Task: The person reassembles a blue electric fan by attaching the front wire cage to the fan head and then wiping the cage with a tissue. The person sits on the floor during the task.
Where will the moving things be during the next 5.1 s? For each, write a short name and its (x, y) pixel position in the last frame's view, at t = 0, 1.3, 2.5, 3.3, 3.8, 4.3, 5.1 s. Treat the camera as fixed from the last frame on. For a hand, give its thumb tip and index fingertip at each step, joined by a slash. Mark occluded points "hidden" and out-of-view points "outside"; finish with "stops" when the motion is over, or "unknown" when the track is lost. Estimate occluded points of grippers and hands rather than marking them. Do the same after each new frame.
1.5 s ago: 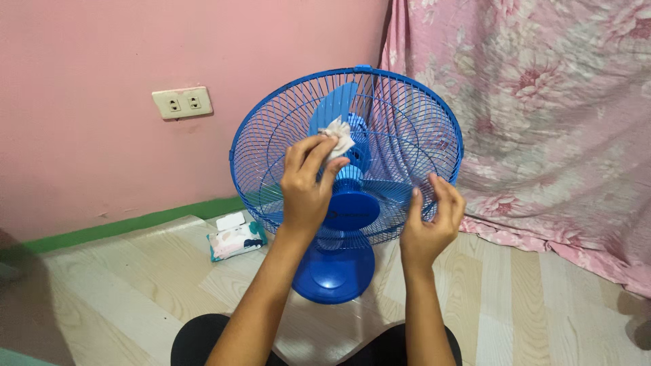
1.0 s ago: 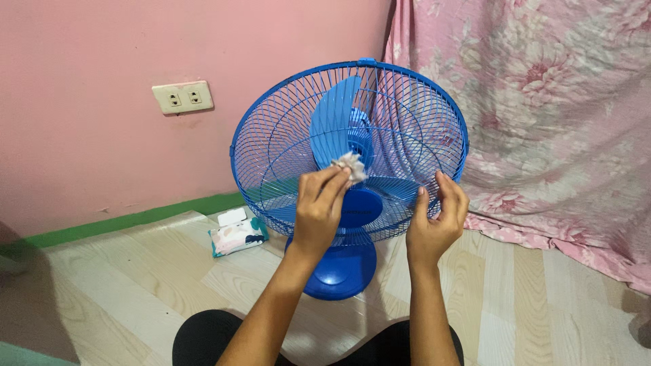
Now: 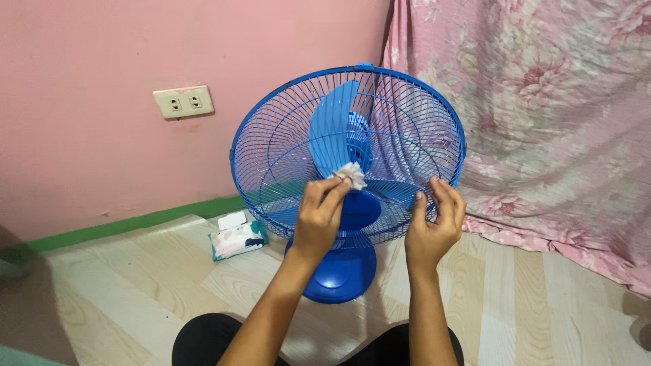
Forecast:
crumpled white tissue: (350, 176) (340, 151) (340, 147) (346, 182) (336, 151) (327, 93) (329, 97)
left hand: (345, 192)/(348, 180) (336, 167)/(336, 156) (332, 161)/(333, 151) (339, 195)/(341, 184) (327, 167)/(329, 155) (316, 103)/(316, 96) (317, 106)/(317, 101)
right hand: (421, 194)/(433, 179) (453, 206)/(460, 197) (446, 206)/(450, 198) (444, 208)/(448, 201) stops

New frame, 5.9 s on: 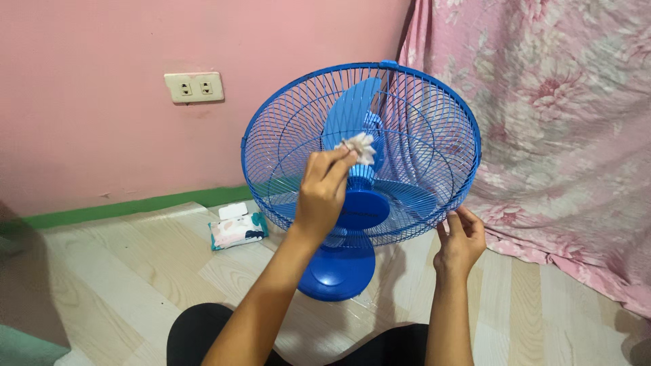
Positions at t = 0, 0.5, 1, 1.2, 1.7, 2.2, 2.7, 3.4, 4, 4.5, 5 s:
crumpled white tissue: (359, 148) (362, 183) (356, 163) (350, 128) (332, 70) (334, 95) (330, 86) (332, 89) (339, 120) (330, 83) (326, 74)
left hand: (347, 168)/(354, 153) (354, 196)/(358, 186) (343, 180)/(351, 166) (336, 148)/(343, 133) (323, 80)/(324, 76) (322, 111)/(324, 104) (319, 100)/(320, 95) (323, 105)/(323, 102) (329, 137)/(331, 131) (320, 95)/(318, 93) (316, 83)/(313, 80)

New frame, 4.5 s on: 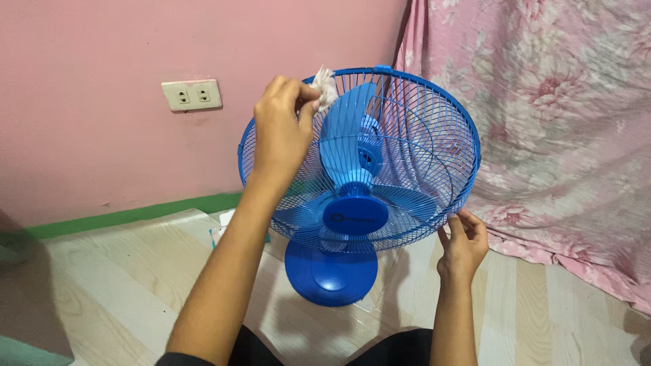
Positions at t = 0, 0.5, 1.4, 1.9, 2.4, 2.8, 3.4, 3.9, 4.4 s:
crumpled white tissue: (323, 88) (320, 79) (332, 143) (321, 102) (314, 79) (304, 84) (311, 99) (308, 89) (309, 99)
left hand: (314, 101)/(312, 99) (310, 89)/(306, 86) (323, 157)/(324, 152) (313, 115)/(311, 113) (306, 89)/(302, 87) (296, 98)/(295, 94) (301, 110)/(300, 107) (300, 100)/(296, 98) (302, 114)/(300, 113)

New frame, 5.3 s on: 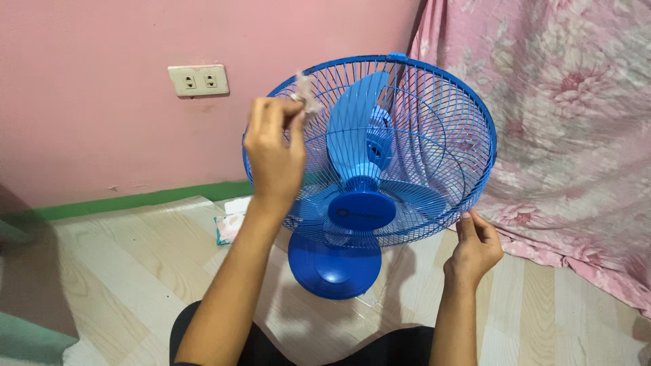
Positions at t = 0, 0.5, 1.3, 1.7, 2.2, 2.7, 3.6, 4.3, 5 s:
crumpled white tissue: (305, 95) (301, 143) (297, 127) (289, 99) (297, 123) (291, 106) (293, 116) (266, 92) (281, 126)
left hand: (299, 115)/(298, 110) (298, 154)/(295, 149) (291, 139)/(289, 135) (283, 113)/(281, 110) (295, 139)/(293, 135) (289, 120)/(286, 116) (293, 132)/(288, 128) (265, 105)/(261, 104) (283, 137)/(279, 137)

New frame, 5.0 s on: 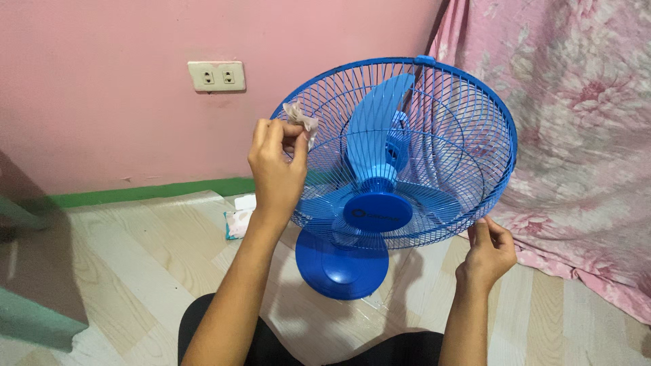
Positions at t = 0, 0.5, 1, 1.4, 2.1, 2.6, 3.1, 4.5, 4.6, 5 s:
crumpled white tissue: (301, 121) (292, 92) (296, 121) (288, 102) (297, 126) (275, 104) (283, 97) (286, 109) (286, 113) (289, 122)
left hand: (302, 132)/(298, 133) (293, 104)/(286, 106) (299, 131)/(293, 133) (292, 112)/(285, 113) (304, 135)/(295, 136) (280, 115)/(271, 116) (284, 111)/(277, 110) (290, 125)/(282, 126) (291, 128)/(283, 130) (293, 131)/(285, 135)

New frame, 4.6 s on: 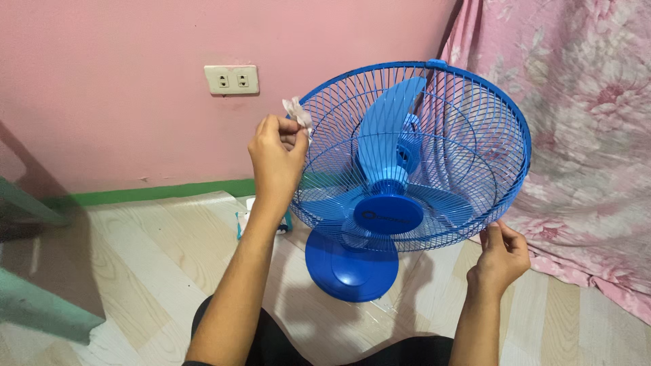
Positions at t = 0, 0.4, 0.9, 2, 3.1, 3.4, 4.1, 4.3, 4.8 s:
crumpled white tissue: (298, 114) (301, 123) (288, 106) (291, 117) (281, 122) (286, 107) (292, 136) (297, 141) (287, 116)
left hand: (303, 129)/(295, 131) (304, 132)/(297, 136) (291, 117)/(283, 120) (296, 129)/(287, 130) (286, 132)/(278, 134) (288, 122)/(281, 125) (303, 150)/(294, 153) (306, 155)/(299, 155) (292, 131)/(286, 134)

